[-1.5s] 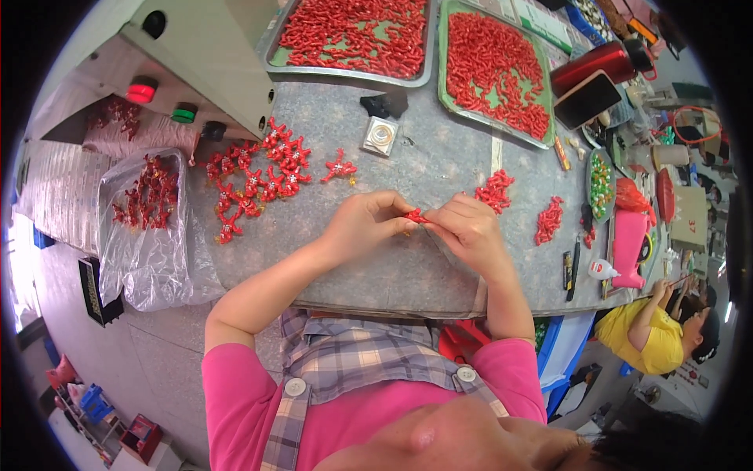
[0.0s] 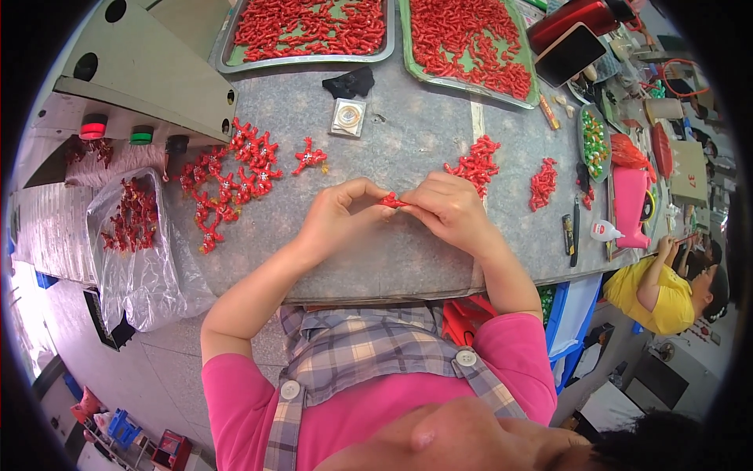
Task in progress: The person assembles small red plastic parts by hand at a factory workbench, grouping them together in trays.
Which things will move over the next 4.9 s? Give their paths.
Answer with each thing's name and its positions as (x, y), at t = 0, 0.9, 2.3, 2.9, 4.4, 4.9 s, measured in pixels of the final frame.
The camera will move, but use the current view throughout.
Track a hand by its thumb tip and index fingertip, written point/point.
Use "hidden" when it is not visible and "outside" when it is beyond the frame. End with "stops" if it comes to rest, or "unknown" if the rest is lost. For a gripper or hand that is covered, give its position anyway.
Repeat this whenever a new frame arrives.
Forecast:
red toy figure with gold clasp: (391, 201) (373, 177) (390, 195) (392, 206) hidden (377, 194)
red toy figure with gold clasp: (309, 158) (289, 152) (271, 149) stops
left hand: (388, 211)/(388, 202) (373, 190)/(369, 178) (386, 199)/(392, 192) (378, 196)/(399, 202) unknown
right hand: (407, 209)/(408, 200) (393, 182)/(392, 173) (421, 193)/(414, 179) (405, 188)/(399, 188) (529, 183)/(533, 173) (480, 171)/(474, 156)

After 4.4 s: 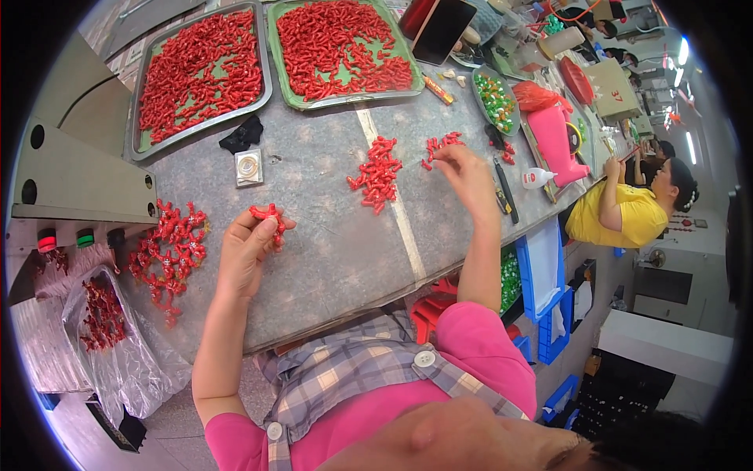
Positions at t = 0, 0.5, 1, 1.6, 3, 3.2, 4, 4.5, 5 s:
red toy figure with gold clasp: hidden (293, 228) (288, 222) (302, 227) (210, 195) (210, 194) (238, 196) (281, 210) (282, 223)
small red plastic limb: hidden (362, 171) (301, 203) (311, 211) hidden hidden (283, 166) (297, 200) (299, 216)
right hand: (441, 164)/(442, 153) (375, 172)/(365, 161) (308, 208)/(296, 195) (318, 214)/(308, 206) (274, 161)/(260, 160) (277, 162)/(263, 160) (298, 171)/(287, 162) (306, 207)/(297, 196) (304, 222)/(295, 209)

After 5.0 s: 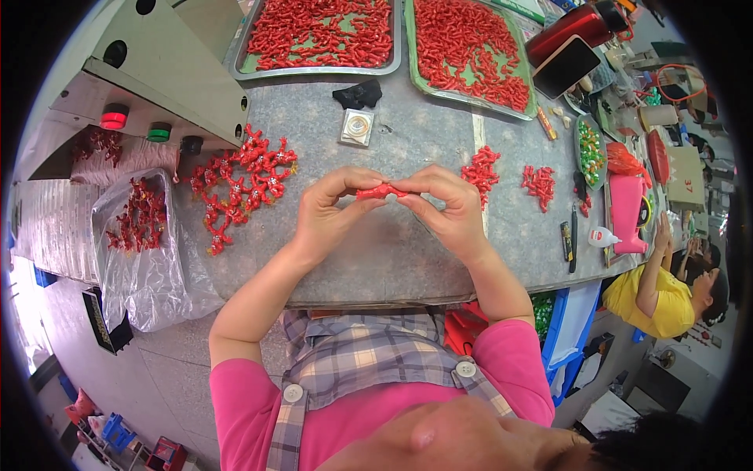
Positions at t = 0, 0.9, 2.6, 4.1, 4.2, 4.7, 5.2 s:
red toy figure with gold clasp: (376, 192) (383, 210) (383, 207) (326, 161) (324, 159) stops
small red plastic limb: (398, 192) (396, 210) (400, 209) hidden hidden hidden hidden
left hand: (379, 200)/(380, 184) (382, 219)/(381, 204) (384, 217)/(385, 203) (329, 171)/(317, 158) (322, 169)/(309, 158) (132, 129)/(135, 117) (120, 134)/(119, 128)
right hand: (400, 200)/(396, 184) (401, 219)/(401, 208) (403, 218)/(400, 203) (430, 159)/(425, 153) (429, 159)/(424, 152) (434, 152)/(425, 149) (425, 156)/(419, 153)

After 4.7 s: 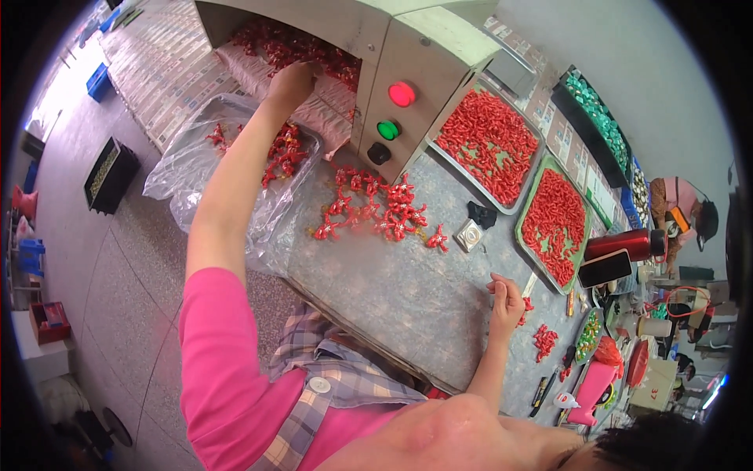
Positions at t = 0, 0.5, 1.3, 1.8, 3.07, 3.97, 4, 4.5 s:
red toy figure with gold clasp: hidden hidden (467, 283) (462, 286) (457, 289) (467, 257) (466, 245) (456, 213)
small red plastic limb: hidden hidden hidden (473, 294) (468, 299) (489, 275) (487, 269) hidden
left hand: (313, 79)/(321, 73) (289, 69)/(290, 63) (465, 292)/(467, 283) (462, 296)/(466, 287) (459, 299)/(459, 289) (466, 272)/(466, 266) (465, 257)/(466, 251) (455, 211)/(457, 208)
right hand: (499, 282)/(494, 276) (495, 281)/(492, 276) (494, 302)/(501, 305) (476, 300)/(479, 294) (472, 301)/(475, 295) (491, 279)/(492, 274) (490, 272)/(491, 267) (481, 235)/(482, 233)

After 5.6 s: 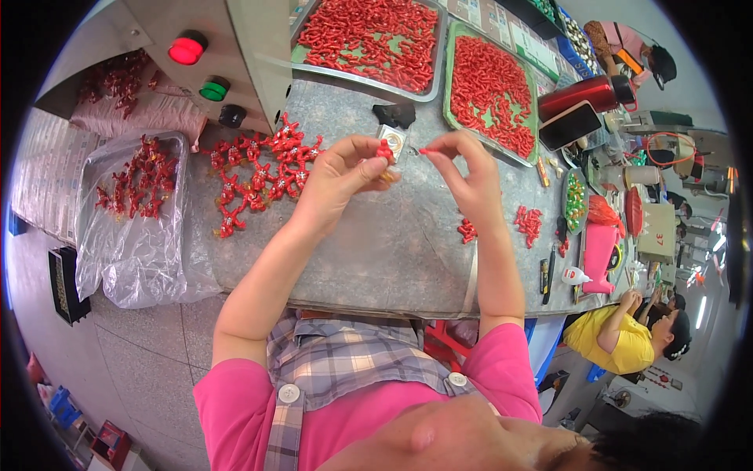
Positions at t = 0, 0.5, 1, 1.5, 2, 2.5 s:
red toy figure with gold clasp: (385, 153) (403, 188) (405, 198) (407, 209) stops
small red plastic limb: (425, 152) (423, 193) (419, 202) (420, 215) stops
left hand: (381, 156)/(382, 147) (401, 192)/(403, 182) (402, 207)/(403, 191) (400, 214)/(406, 200) (399, 217)/(404, 202) (401, 218)/(401, 207)
right hand: (429, 158)/(431, 150) (427, 197)/(430, 190) (427, 209)/(430, 198) (421, 222)/(430, 213) stops

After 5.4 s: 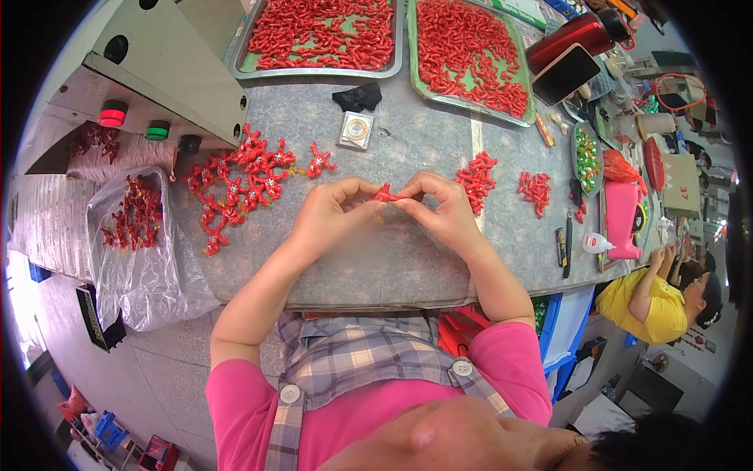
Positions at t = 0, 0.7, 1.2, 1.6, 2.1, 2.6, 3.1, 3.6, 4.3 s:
red toy figure with gold clasp: (384, 194) (383, 195) (384, 195) (385, 199) (391, 204) (368, 187) (369, 185) (369, 177) (357, 165)
small red plastic limb: hidden hidden hidden hidden hidden hidden (516, 164) (393, 194) (381, 181)

